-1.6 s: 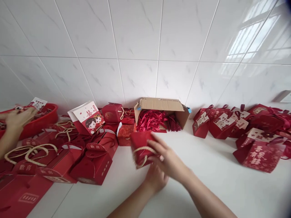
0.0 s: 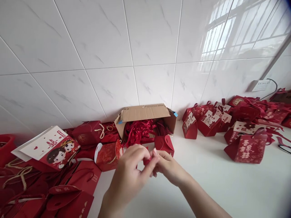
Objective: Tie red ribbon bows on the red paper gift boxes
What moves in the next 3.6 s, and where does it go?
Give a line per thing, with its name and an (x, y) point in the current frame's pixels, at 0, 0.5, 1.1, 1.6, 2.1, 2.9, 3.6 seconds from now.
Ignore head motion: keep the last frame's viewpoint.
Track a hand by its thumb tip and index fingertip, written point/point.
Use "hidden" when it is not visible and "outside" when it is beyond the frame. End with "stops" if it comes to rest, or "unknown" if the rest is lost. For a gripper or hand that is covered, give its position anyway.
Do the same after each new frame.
red gift box with gold rope handles: (164, 145) (164, 145) (164, 145) (164, 145) (164, 145) (169, 155) (170, 156)
red satin ribbon: (149, 159) (178, 156) (190, 147) (173, 158) (194, 174) (191, 182) (190, 181)
left hand: (153, 158)/(147, 166) (168, 185)/(160, 193) (171, 173)/(170, 154) (175, 178)/(171, 189) unknown
right hand: (153, 152)/(151, 169) (198, 134)/(194, 137) (188, 136)/(191, 130) (190, 129)/(187, 124) (208, 126)/(210, 120) (175, 151)/(178, 157) (174, 149)/(179, 156)

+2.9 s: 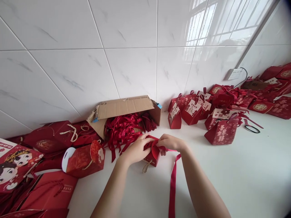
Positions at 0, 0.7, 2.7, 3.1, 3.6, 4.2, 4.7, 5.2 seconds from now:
red satin ribbon: (174, 176) (173, 174) (168, 168) (167, 163) (161, 148) (159, 148) (160, 148) (162, 147)
right hand: (158, 146)/(161, 153) (157, 144)/(162, 150) (149, 145)/(154, 149) (149, 142)/(151, 146) (164, 146)/(168, 146) (166, 150)/(169, 150) (169, 148)/(170, 144) (170, 150)/(167, 157)

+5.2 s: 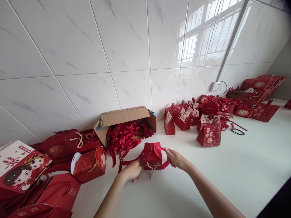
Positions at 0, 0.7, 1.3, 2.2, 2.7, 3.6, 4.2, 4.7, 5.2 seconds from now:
red satin ribbon: (158, 149) (151, 147) (154, 167) (156, 195) (145, 171) (150, 179) (152, 189) (153, 190) (155, 192)
left hand: (144, 167)/(147, 161) (123, 142)/(128, 141) (126, 148)/(130, 141) (137, 157)/(137, 147) (146, 165)/(143, 143) (113, 179)/(116, 174) (142, 195)/(138, 190) (146, 194)/(131, 205) (146, 195)/(135, 204)
right hand: (164, 150)/(163, 158) (172, 138)/(169, 141) (165, 144)/(162, 144) (162, 148)/(159, 148) (153, 168)/(147, 170) (189, 164)/(188, 168) (170, 174)/(168, 177) (163, 185)/(173, 192) (172, 182)/(177, 199)

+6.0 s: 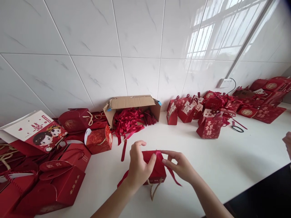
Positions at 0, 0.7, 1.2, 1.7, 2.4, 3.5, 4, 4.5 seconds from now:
red satin ribbon: (159, 157) (157, 157) (159, 166) (154, 155) (149, 156) (154, 162) (151, 161) (149, 162)
left hand: (151, 154)/(146, 146) (145, 158)/(141, 161) (154, 150)/(162, 157) (149, 156)/(147, 155) (147, 158)/(147, 159) (150, 161)/(153, 160) (149, 161)/(152, 160) (145, 157)/(147, 158)
right hand: (163, 159)/(159, 157) (157, 156)/(154, 160) (156, 161)/(155, 167) (152, 157)/(152, 163) (154, 160)/(149, 162) (162, 161)/(157, 158) (156, 157)/(155, 157) (158, 165)/(145, 166)

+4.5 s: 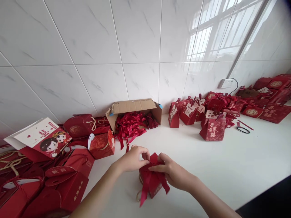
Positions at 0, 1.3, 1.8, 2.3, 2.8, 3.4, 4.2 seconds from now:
red satin ribbon: (152, 166) (154, 170) (154, 169) (153, 168) (156, 170) stops
left hand: (149, 161)/(150, 162) (154, 166)/(150, 167) (156, 167)/(149, 168) (157, 163)/(156, 165) (159, 167)/(156, 168) (158, 170)/(155, 168) (158, 173)/(154, 169)
right hand: (161, 169)/(149, 170) (160, 173)/(151, 177) (164, 171)/(152, 176) (165, 171)/(154, 180) (164, 162)/(169, 162) (166, 160)/(169, 159) (165, 157)/(174, 159)

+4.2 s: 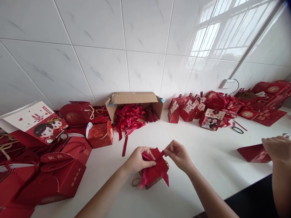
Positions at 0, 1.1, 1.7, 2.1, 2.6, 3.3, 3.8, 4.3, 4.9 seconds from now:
red gift box with gold rope handles: (153, 170) (153, 170) (153, 170) (153, 170) (153, 170) (149, 170) (182, 148) (212, 128) (212, 128)
red satin ribbon: (156, 162) (153, 161) (151, 163) (150, 163) (151, 163) (149, 162) (184, 140) (214, 121) (214, 121)
narrow dark red strap: (125, 146) (125, 146) (125, 146) (125, 146) (125, 146) (125, 146) (125, 146) (131, 150) (139, 156)
left hand: (157, 164)/(153, 161) (126, 146)/(128, 139) (151, 150)/(148, 159) (150, 150)/(145, 157) (138, 137)/(139, 136) (86, 137)/(91, 132) (51, 140)/(56, 136) unknown
right hand: (165, 150)/(173, 152) (165, 148)/(161, 149) (154, 162)/(154, 164) (155, 165)/(156, 167) (157, 151)/(156, 153) (156, 162)/(155, 164) unknown

